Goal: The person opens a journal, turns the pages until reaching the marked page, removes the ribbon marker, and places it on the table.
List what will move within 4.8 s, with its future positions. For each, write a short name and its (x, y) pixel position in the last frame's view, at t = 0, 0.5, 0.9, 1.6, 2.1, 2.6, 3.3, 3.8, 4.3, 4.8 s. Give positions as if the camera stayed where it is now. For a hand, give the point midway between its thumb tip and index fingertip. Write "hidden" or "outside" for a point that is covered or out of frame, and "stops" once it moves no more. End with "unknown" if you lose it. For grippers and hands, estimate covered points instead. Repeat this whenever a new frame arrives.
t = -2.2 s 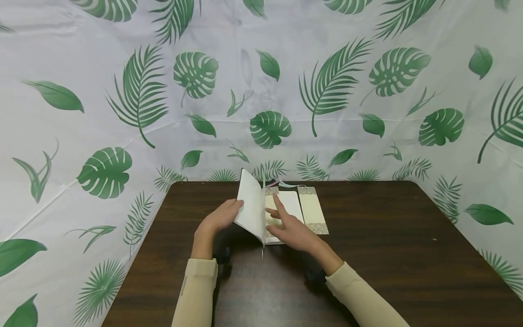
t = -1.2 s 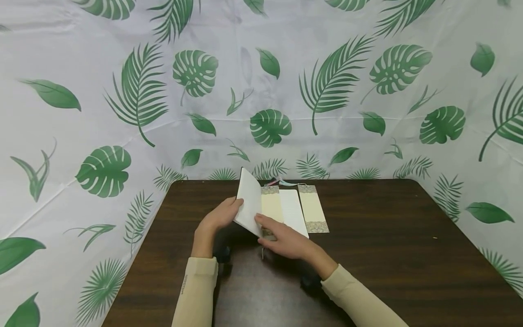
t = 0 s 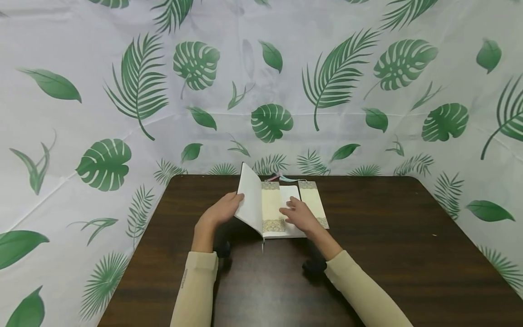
cream bookmark with patterned ends: (273, 206) (272, 207) (275, 204) (305, 191) (326, 192) (331, 197) stops
right hand: (288, 203) (283, 207) (287, 206) (317, 191) (340, 192) (347, 200) (348, 195) (314, 193) (279, 211) (279, 225)

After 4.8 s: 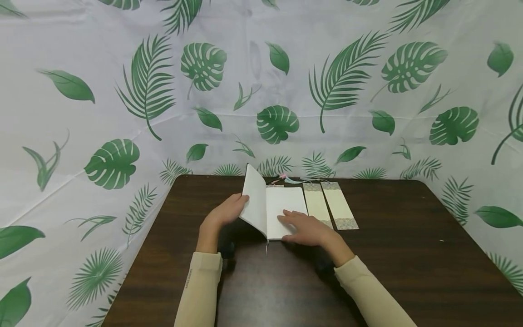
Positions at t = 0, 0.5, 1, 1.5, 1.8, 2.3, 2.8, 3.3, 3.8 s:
right hand: (283, 227) (286, 227) (287, 228) (294, 226) (297, 208) (285, 201) (272, 215) (269, 223) (279, 226)

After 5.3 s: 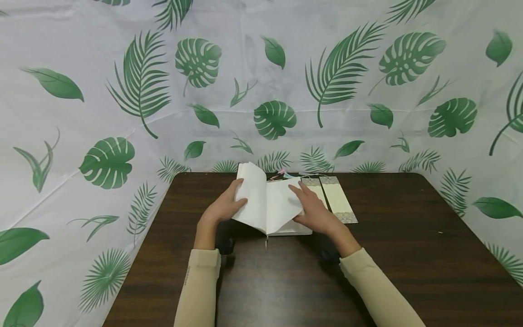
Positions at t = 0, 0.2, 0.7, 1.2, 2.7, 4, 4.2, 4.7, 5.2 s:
right hand: (292, 201) (293, 193) (269, 217) (263, 225) (286, 223) (291, 224) (296, 221) (296, 199) (276, 214)

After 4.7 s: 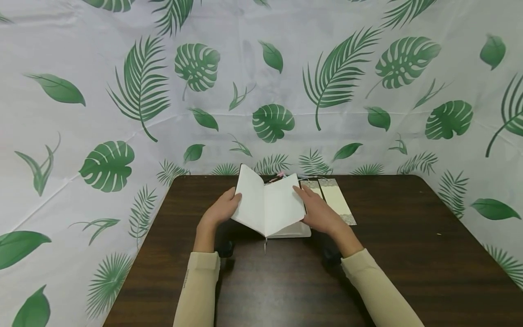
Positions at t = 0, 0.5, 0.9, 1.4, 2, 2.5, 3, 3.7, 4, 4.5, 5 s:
right hand: (295, 201) (275, 216) (268, 224) (269, 228) (281, 225) (283, 226) (283, 225) (287, 224) (292, 221) (294, 196) (275, 217)

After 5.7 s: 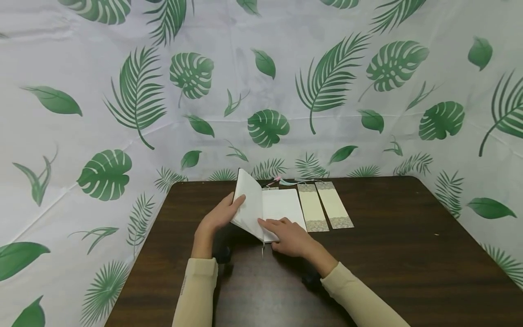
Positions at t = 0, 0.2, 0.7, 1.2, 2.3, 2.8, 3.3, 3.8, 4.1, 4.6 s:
right hand: (267, 231) (268, 231) (275, 231) (279, 228) (292, 220) (288, 201) (270, 229) (265, 230) (264, 231) (279, 220)

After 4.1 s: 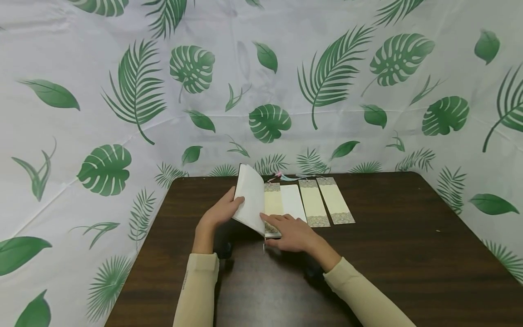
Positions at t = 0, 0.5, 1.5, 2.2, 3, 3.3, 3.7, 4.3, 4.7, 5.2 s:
cream bookmark with pink tassel: (274, 207) (273, 208) (274, 207) (289, 203) (338, 190) (347, 192) (353, 193) stops
right hand: (265, 227) (281, 217) (283, 204) (300, 197) (350, 185) (360, 187) (367, 190) (367, 192) (357, 187) (333, 186)

